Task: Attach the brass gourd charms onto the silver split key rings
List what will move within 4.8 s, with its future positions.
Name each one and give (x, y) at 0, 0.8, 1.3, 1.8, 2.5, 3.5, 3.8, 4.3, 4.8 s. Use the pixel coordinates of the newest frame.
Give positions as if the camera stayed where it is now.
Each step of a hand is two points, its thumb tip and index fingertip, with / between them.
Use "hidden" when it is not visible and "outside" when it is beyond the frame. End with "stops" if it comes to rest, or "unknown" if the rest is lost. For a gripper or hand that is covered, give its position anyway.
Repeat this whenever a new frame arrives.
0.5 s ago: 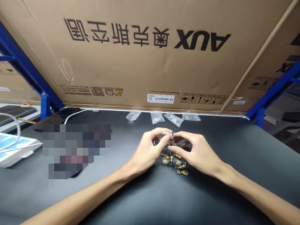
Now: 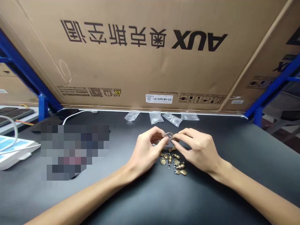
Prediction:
key ring with brass gourd charms: (170, 137) (180, 134) (178, 134) stops
silver split key ring: hidden hidden hidden (160, 147) hidden (171, 145) (172, 144) (163, 134) (166, 138)
left hand: (170, 138)/(167, 140) (160, 141)/(160, 138) (156, 142)/(153, 147) (161, 142)/(158, 145) (161, 143)/(160, 149) (173, 146)/(176, 150) (171, 147)/(173, 150) (163, 140)/(164, 139) (164, 144)/(165, 146)
right hand: (175, 140)/(174, 140) (184, 133)/(182, 134) (180, 137)/(175, 136) (175, 143)/(170, 143) (175, 143)/(170, 143) (175, 140)/(173, 142) (175, 141)/(172, 143) (178, 145)/(178, 147) (176, 137)/(174, 140)

